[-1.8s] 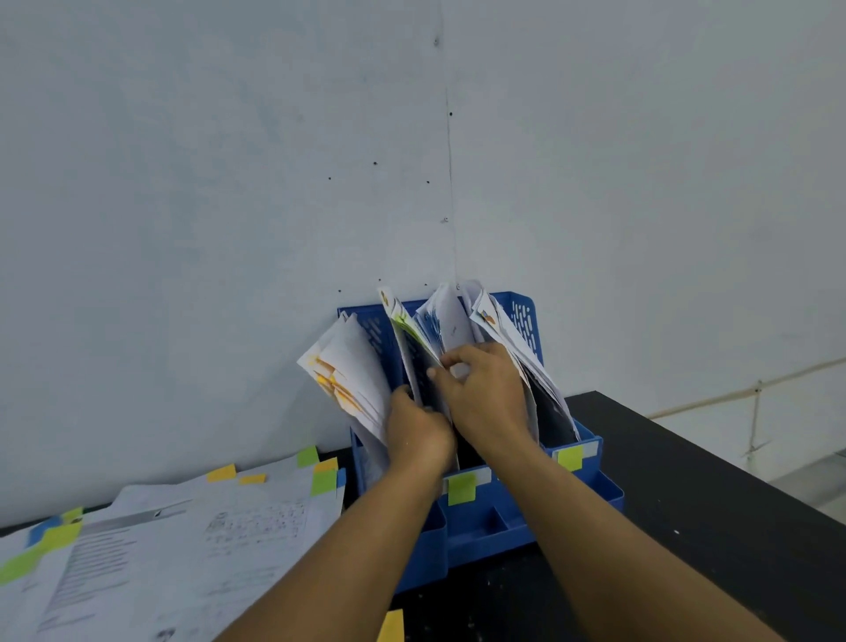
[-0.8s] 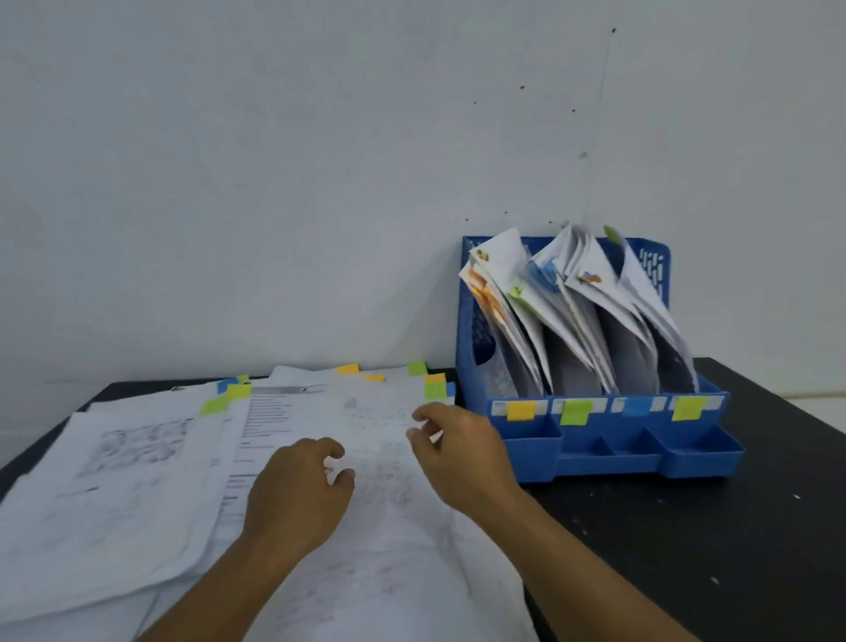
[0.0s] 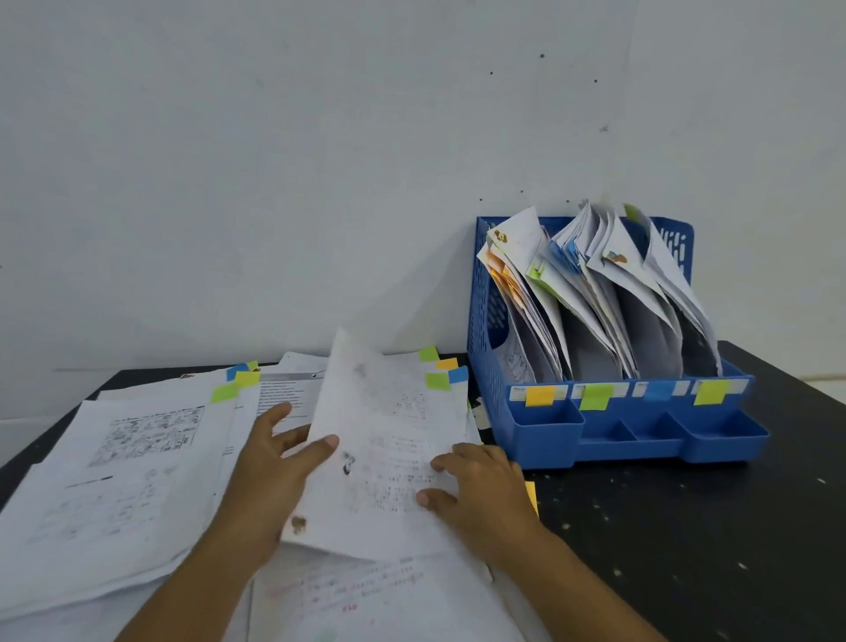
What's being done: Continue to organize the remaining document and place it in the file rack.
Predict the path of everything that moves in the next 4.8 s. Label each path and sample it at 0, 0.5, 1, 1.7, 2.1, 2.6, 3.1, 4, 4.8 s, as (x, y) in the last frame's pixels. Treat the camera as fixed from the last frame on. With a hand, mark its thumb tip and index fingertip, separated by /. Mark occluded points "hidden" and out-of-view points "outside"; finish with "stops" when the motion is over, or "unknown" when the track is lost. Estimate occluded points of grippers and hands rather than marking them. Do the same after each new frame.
illustrated worksheet with green tab: (381, 457) (380, 480) (391, 464) (434, 361) (409, 340) (397, 166) (548, 74) (542, 245) (539, 220)
bundle of green-tabbed papers: (576, 311) (576, 311) (576, 311) (576, 311) (576, 311) (551, 292) (598, 295) (624, 291) (621, 283)
left hand: (334, 436)/(295, 401) (310, 457)/(313, 418) (316, 439)/(311, 399) (504, 453)/(455, 377) (419, 387)/(406, 336) (426, 182)/(430, 114) (557, 69)/outside (508, 232)/(518, 188) (524, 214)/(525, 161)
right hand: (416, 486)/(428, 453) (433, 468)/(470, 399) (478, 409)/(469, 420) (459, 394)/(452, 396) (562, 310)/(559, 304) (557, 310)/(572, 286) (615, 272)/(609, 271) (673, 258)/(661, 266) (683, 249)/(672, 251)

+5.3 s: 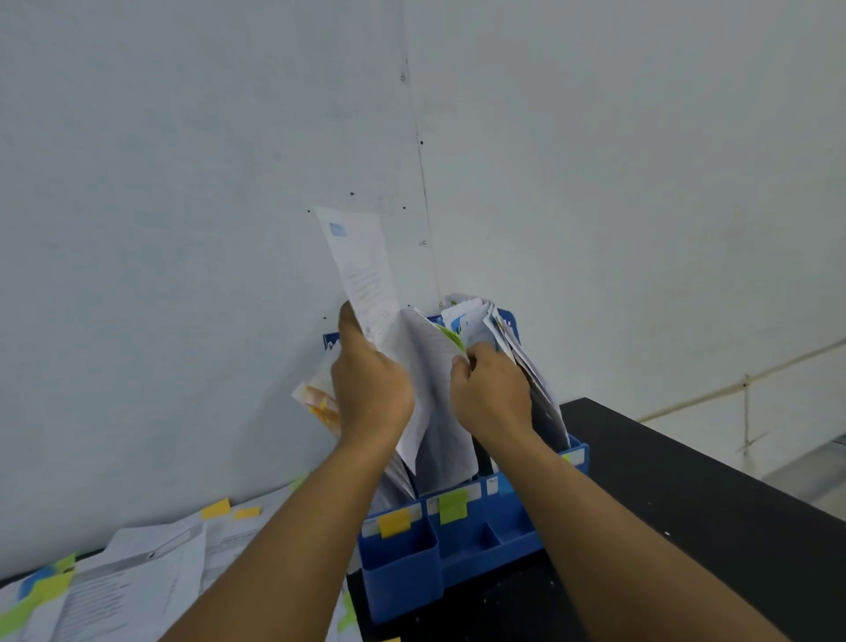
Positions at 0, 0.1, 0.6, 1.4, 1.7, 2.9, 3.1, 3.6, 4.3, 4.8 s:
illustrated worksheet with green tab: (381, 318) (389, 318) (405, 351) (394, 373) (399, 359) (367, 365) (364, 359) (364, 350) (366, 367) (369, 368)
bundle of green-tabbed papers: (443, 390) (443, 384) (436, 362) (411, 407) (408, 392) (379, 393) (379, 385) (380, 376) (380, 386) (381, 389)
left hand: (365, 350)/(351, 293) (383, 353)/(357, 301) (436, 392)/(394, 374) (410, 376)/(382, 339) (397, 328)/(373, 310) (345, 355)/(325, 331) (337, 344)/(305, 308) (301, 301)/(290, 282) (352, 358)/(301, 319) (330, 355)/(336, 355)
right hand: (459, 350)/(462, 362) (457, 348)/(461, 358) (436, 348)/(445, 352) (439, 403)/(416, 350) (430, 390)/(417, 353) (445, 451)/(423, 429) (440, 470)/(443, 455) (450, 478)/(441, 457) (444, 485)/(438, 471) (419, 465)/(421, 451)

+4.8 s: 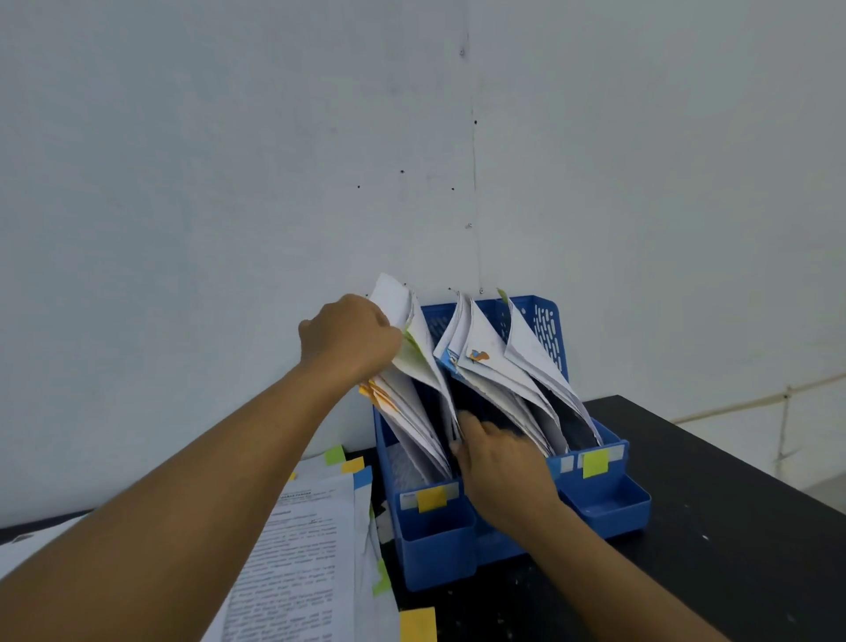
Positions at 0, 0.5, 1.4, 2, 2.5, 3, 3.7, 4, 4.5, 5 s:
illustrated worksheet with green tab: (420, 347) (409, 353) (417, 364) stops
table of contents sheet with lime tab: hidden hidden (119, 611) (164, 626) (223, 631) (221, 605) (374, 592) (625, 411) (653, 281) (559, 328)
left hand: (382, 331)/(386, 332) (366, 347)/(366, 318) outside/(179, 610) outside outside (122, 631)/(97, 590) (278, 614)/(263, 554) (362, 565)/(359, 544) (423, 549)/(394, 513) (408, 546)/(398, 529)
right hand: (459, 447)/(462, 433) (426, 432)/(430, 384) (265, 615)/(270, 602) (255, 610)/(305, 544) (324, 579)/(314, 589) (320, 546)/(299, 541) (475, 510)/(459, 531) (746, 378)/(733, 398) (737, 260)/(720, 269) (598, 310)/(589, 330)

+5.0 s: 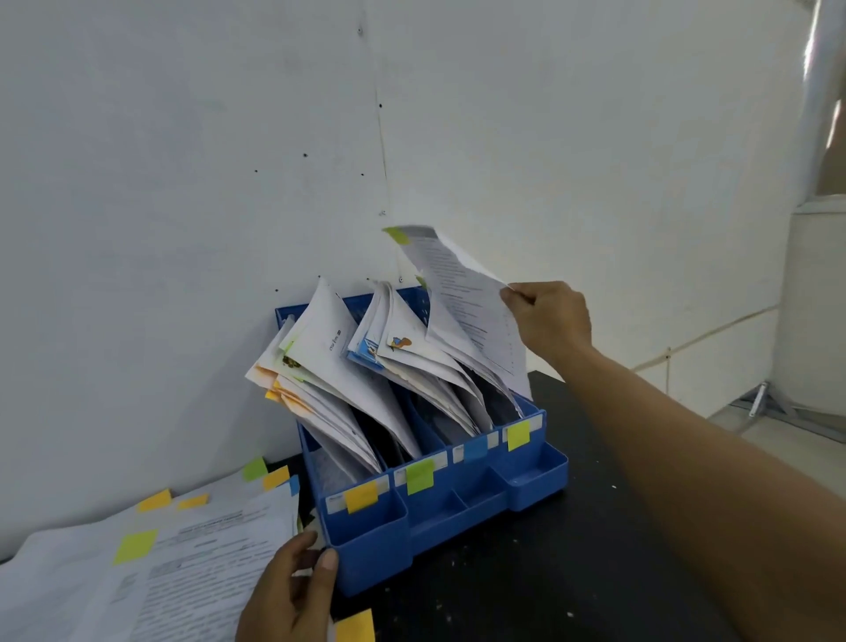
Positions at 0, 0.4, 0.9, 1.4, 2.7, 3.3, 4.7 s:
table of contents sheet with lime tab: (473, 307) (463, 329) (455, 342) (455, 342) (455, 342) hidden hidden
typed letter with lime tab: (198, 582) (198, 582) (198, 582) outside (239, 630) (607, 271) (466, 325)
left hand: (338, 551)/(325, 534) (344, 552)/(333, 542) (341, 541)/(342, 561) (156, 565)/(169, 560) (108, 592)/(120, 559) (314, 531)/(302, 510) (353, 519)/(331, 484)
right hand: (508, 288)/(502, 308) (500, 342)/(506, 374) (492, 353)/(505, 316) (231, 585)/(253, 585) (347, 535)/(337, 546) (720, 251)/(700, 274) (510, 352)/(509, 366)

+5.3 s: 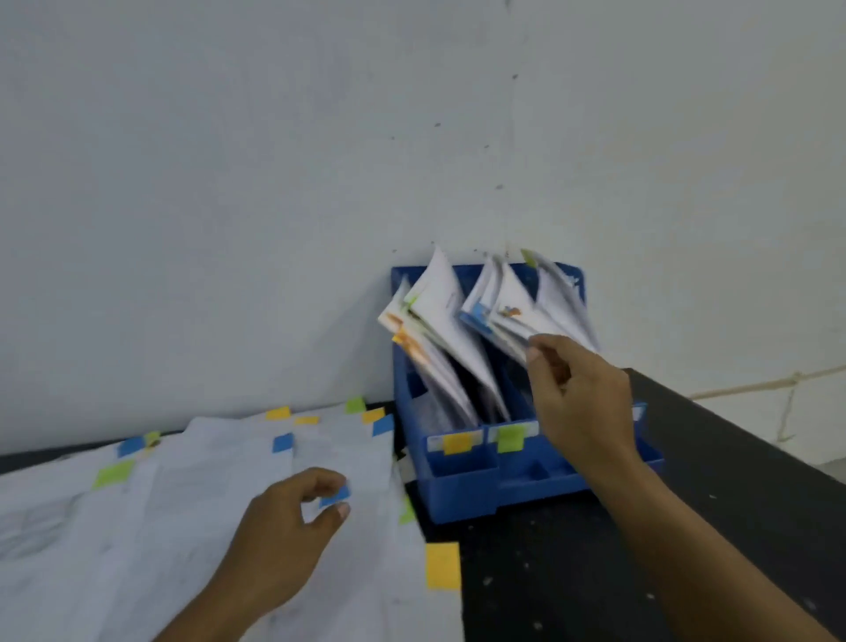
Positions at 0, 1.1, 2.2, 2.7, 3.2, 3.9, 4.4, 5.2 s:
hole-punched worksheet with blue tab: (205, 516) (195, 552) (293, 504) (389, 457) (392, 454) (484, 308) (505, 276) (516, 326)
bundle of blue-tabbed papers: (505, 315) (505, 315) (505, 315) (505, 315) (505, 315) (558, 321) (559, 309) (534, 311)
left hand: (349, 506)/(347, 488) (262, 594)/(278, 575) (215, 549)/(200, 486) (425, 482)/(388, 416) (396, 471)/(407, 441) (460, 250)/(467, 218) (496, 265)/(486, 233) (533, 342)/(486, 301)
right hand: (536, 351)/(530, 341) (316, 504)/(317, 528) (378, 474)/(363, 463) (412, 471)/(397, 470) (521, 369)/(521, 351) (585, 308)/(583, 306) (577, 304)/(580, 292) (539, 321)/(553, 304)

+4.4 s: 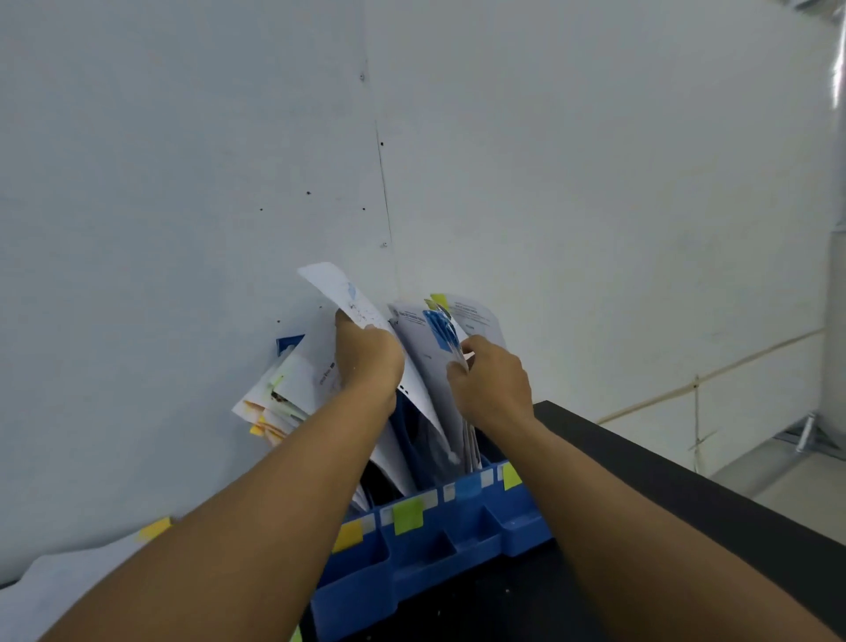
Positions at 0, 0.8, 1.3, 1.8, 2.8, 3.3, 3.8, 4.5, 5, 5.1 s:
hole-punched worksheet with blue tab: (383, 338) (402, 388) (393, 408) (393, 408) (393, 408) (393, 408) hidden hidden hidden hidden
red-inked handwritten sheet with blue tab: outside outside outside outside outside outside outside (186, 493) (376, 365) (380, 363)
bundle of blue-tabbed papers: (443, 364) (418, 369) (400, 396) (400, 396) (400, 396) (400, 396) (388, 381) (433, 378) (451, 371) (448, 372)
left hand: (365, 330)/(355, 298) (414, 406)/(365, 367) (99, 636)/(110, 616) outside outside outside outside/(86, 560) (262, 393)/(295, 322) (349, 357)/(348, 306) (354, 364)/(336, 309)
right hand: (457, 357)/(462, 343) (419, 382)/(435, 359) (248, 524)/(254, 496) outside outside outside (389, 431)/(414, 386) (448, 380)/(446, 391) (457, 375)/(464, 390) (456, 375)/(463, 390)

